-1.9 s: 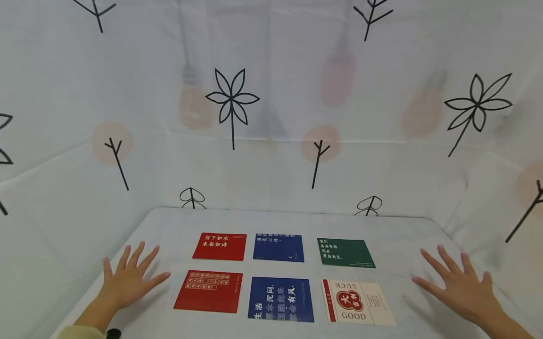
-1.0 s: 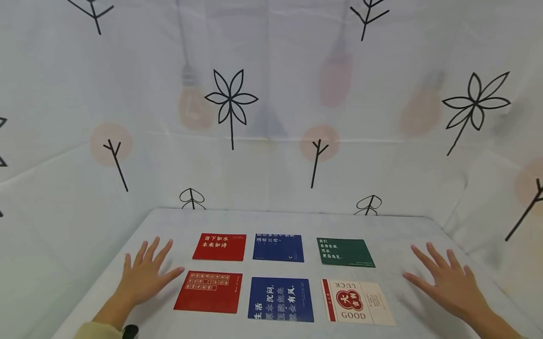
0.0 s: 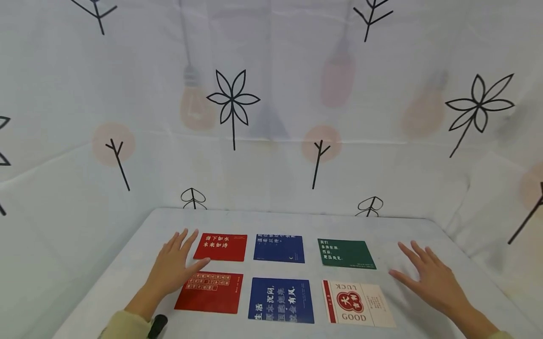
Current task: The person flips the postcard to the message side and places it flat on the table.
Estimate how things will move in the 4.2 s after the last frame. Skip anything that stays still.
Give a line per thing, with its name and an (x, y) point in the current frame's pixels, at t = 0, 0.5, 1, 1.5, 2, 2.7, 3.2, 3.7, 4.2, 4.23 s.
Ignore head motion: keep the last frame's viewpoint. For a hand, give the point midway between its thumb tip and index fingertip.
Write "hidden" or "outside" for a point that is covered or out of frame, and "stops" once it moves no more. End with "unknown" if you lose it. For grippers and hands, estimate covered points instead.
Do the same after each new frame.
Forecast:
left hand: (209, 247) (221, 245) (233, 242) (247, 240) (259, 240) (278, 242) (292, 242) (306, 245) (318, 249) (319, 249)

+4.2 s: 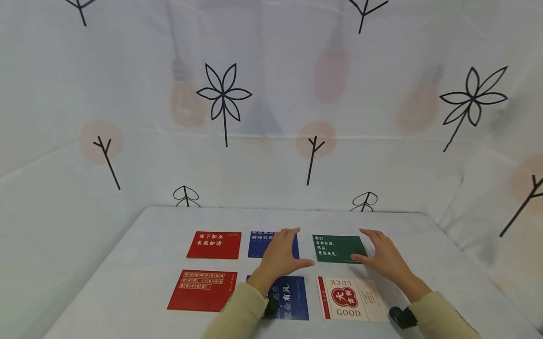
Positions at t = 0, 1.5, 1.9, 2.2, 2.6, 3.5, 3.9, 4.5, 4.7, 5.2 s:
left hand: (314, 246) (332, 245) (327, 245) (325, 247) (325, 247) (326, 244) (325, 237) stops
right hand: (365, 245) (361, 244) (365, 246) (366, 247) (366, 247) (369, 243) (372, 243) (375, 245) (376, 243) (378, 237)

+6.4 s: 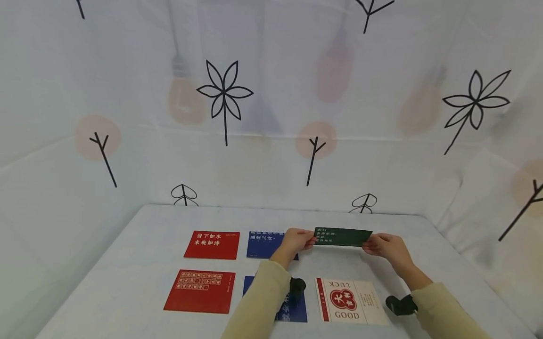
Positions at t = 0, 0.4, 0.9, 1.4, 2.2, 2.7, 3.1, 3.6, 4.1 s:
green postcard with white back: (342, 237) (343, 239) (344, 241) (343, 242) (343, 247) (342, 249) stops
left hand: (322, 236) (323, 236) (325, 237) (322, 237) (324, 245) stops
right hand: (378, 239) (379, 240) (378, 241) (377, 241) (377, 247) (376, 249) stops

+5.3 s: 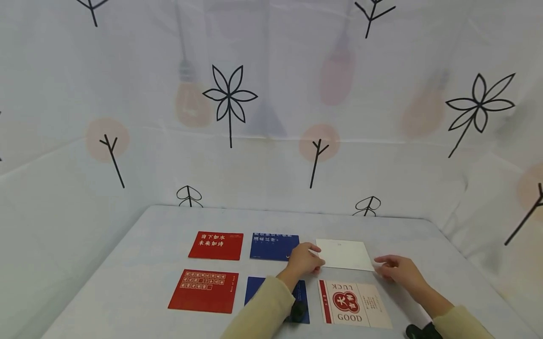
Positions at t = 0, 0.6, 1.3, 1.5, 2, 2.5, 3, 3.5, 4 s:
left hand: (331, 259) (331, 264) (332, 275) (333, 278) (335, 288) (331, 294) (330, 294) (333, 291) (334, 284)
right hand: (386, 267) (386, 276) (385, 285) (386, 288) (385, 296) (386, 298) (386, 298) (387, 296) (389, 294)

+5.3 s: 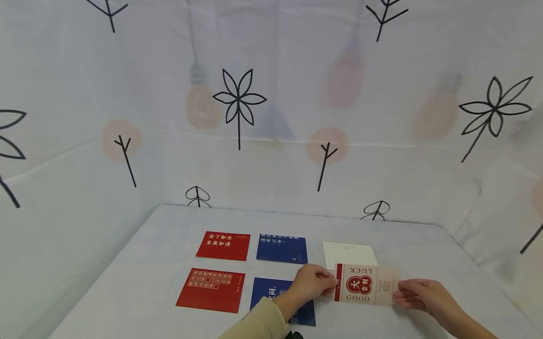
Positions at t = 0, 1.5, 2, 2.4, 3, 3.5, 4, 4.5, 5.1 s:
red and cream GOOD LUCK postcard: (367, 284) (371, 285) (372, 287) (372, 288) (369, 290) (368, 296) (366, 301) (366, 305) (366, 307)
left hand: (345, 284) (345, 285) (345, 286) (346, 287) (344, 288) (343, 293) (341, 295) (342, 299) (341, 300)

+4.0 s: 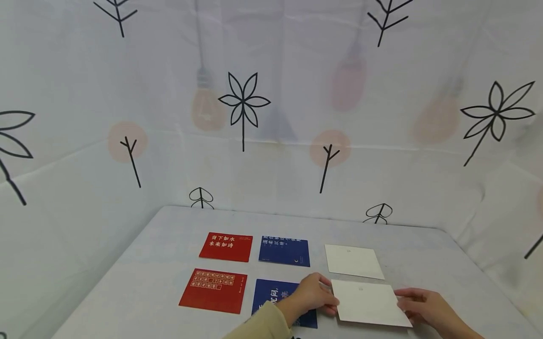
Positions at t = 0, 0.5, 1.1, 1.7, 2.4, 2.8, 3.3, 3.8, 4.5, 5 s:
left hand: (344, 297) (344, 301) (343, 302) (342, 296) (329, 281) (315, 274) (298, 268) (288, 262) (276, 255) (272, 250)
right hand: (403, 301) (404, 307) (403, 309) (401, 303) (387, 289) (377, 286) (361, 278) (348, 271) (334, 262) (325, 258)

